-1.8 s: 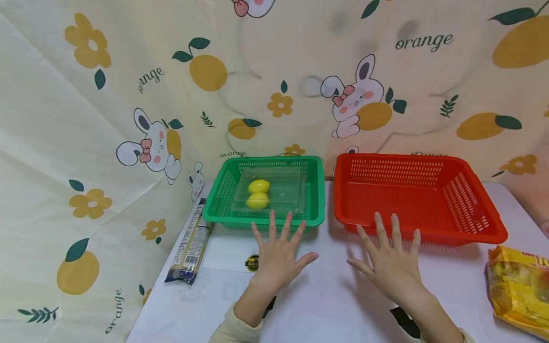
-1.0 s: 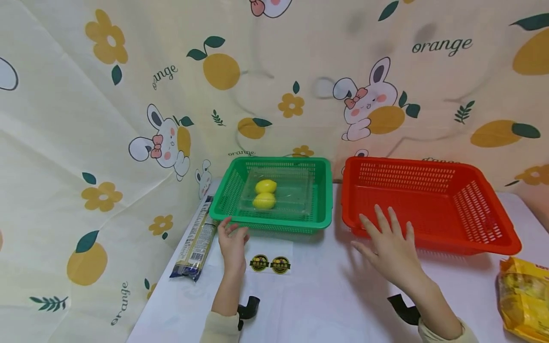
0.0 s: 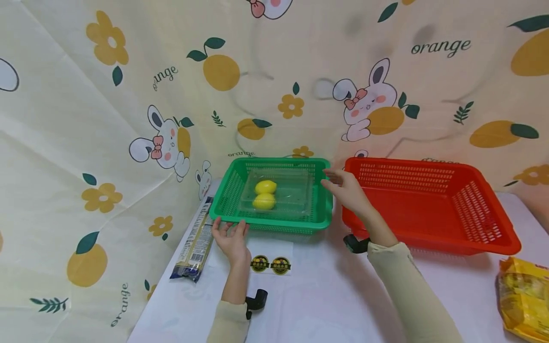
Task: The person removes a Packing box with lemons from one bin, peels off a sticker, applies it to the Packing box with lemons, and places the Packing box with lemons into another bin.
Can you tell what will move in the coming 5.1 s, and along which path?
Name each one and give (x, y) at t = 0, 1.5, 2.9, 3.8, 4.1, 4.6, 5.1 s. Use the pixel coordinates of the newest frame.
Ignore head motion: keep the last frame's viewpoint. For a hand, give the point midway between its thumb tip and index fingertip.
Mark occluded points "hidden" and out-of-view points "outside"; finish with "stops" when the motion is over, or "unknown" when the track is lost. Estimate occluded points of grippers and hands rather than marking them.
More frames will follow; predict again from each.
clear plastic box with lemons: (278, 192) (273, 193) (272, 195) (297, 198) (323, 224) (347, 259) (352, 279)
right hand: (327, 177) (304, 170) (302, 177) (337, 174) (363, 199) (387, 232) (390, 250)

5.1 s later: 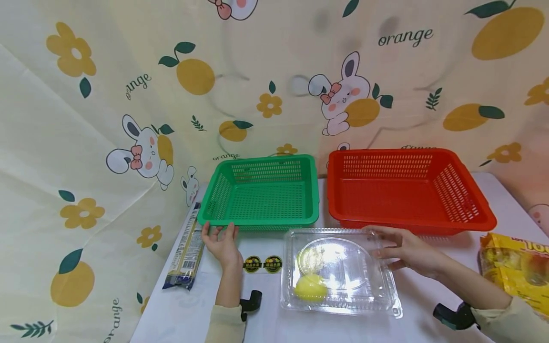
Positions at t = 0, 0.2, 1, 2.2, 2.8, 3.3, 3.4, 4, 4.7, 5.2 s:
white sticker backing sheet: (245, 254) (245, 254) (245, 254) (245, 254) (245, 254) (245, 254) (245, 254) (252, 254) (214, 254) (272, 246)
round black and gold sticker: (252, 264) (252, 264) (252, 264) (252, 264) (252, 264) (252, 264) (252, 264) (268, 261) (236, 260) (294, 256)
left hand: (226, 222) (226, 222) (226, 222) (224, 223) (211, 267) (211, 263) (212, 262) (218, 256) (178, 262) (220, 254)
right hand: (374, 239) (375, 242) (373, 242) (363, 248) (355, 248) (348, 247) (347, 247) (346, 252) (324, 258) (340, 249)

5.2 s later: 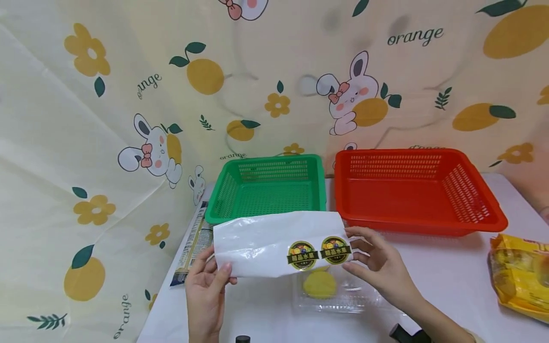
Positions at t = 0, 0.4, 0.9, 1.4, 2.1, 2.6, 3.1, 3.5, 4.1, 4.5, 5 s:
white sticker backing sheet: (281, 244) (299, 231) (298, 235) (311, 243) (302, 245) (302, 248) (300, 247) (298, 246) (300, 248) (299, 252) (298, 256)
round black and gold sticker: (302, 254) (318, 247) (314, 251) (325, 255) (323, 255) (321, 256) (322, 258) stops
left hand: (229, 252) (262, 253) (319, 256) (330, 260) (332, 262) (331, 263) (330, 264) (326, 264) (329, 265) (327, 268) (330, 271)
right hand: (348, 248) (359, 245) (357, 252) (339, 266) (336, 267) stops

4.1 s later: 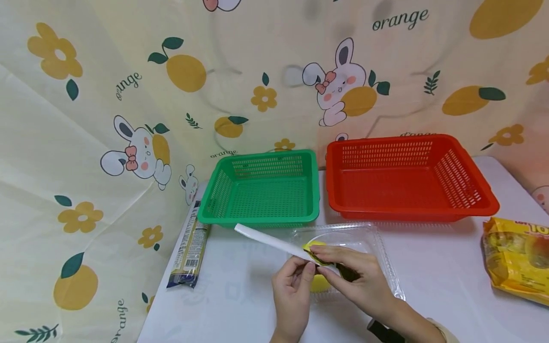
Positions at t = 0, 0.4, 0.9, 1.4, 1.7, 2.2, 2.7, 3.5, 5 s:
white sticker backing sheet: (287, 247) (286, 251) (285, 254) (288, 235) (261, 241) (230, 259) (229, 255) (231, 272) (231, 272)
round black and gold sticker: (313, 256) (313, 258) (311, 257) (321, 250) (328, 247) (335, 246) (334, 248) (322, 252) (336, 253)
left hand: (319, 261) (318, 263) (321, 266) (313, 267) (276, 265) (240, 267) (281, 269) (322, 254) (329, 251)
right hand: (323, 266) (322, 268) (324, 265) (333, 254) (342, 248) (349, 246) (345, 248) (335, 265) (352, 250)

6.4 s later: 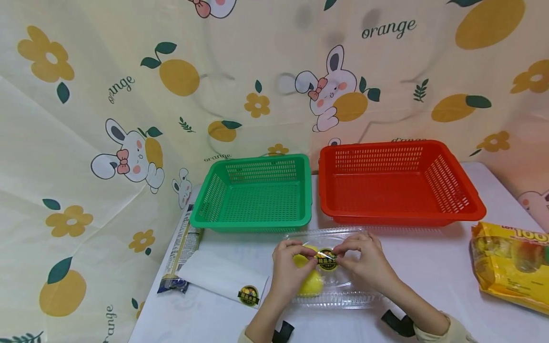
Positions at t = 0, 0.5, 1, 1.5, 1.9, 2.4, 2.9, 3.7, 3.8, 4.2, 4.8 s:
left hand: (321, 258) (320, 258) (320, 256) (322, 255) (321, 253) (323, 257) (324, 257) (316, 241) (315, 240) (304, 242) (293, 269)
right hand: (339, 256) (338, 258) (335, 257) (336, 252) (337, 252) (338, 249) (336, 250) (345, 237) (346, 236) (355, 237) (410, 229)

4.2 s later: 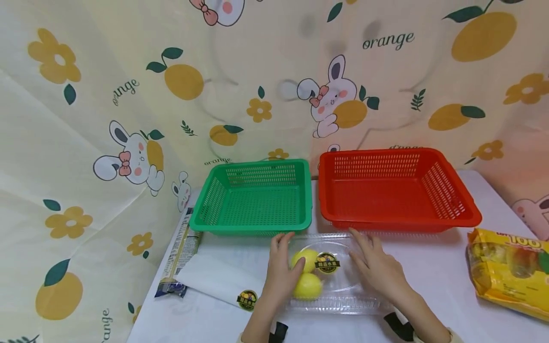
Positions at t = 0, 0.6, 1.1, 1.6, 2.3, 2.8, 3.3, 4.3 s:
clear plastic box with lemons: (333, 272) (335, 277) (335, 277) (334, 274) (400, 164) (406, 170) (397, 185) (399, 187)
round black and gold sticker: (327, 263) (325, 267) (325, 268) (326, 263) (396, 154) (402, 160) (392, 176) (394, 179)
left hand: (304, 246) (293, 272) (292, 278) (289, 269) (358, 162) (369, 165) (363, 178) (361, 180)
right hand: (354, 241) (409, 233) (469, 218) stops

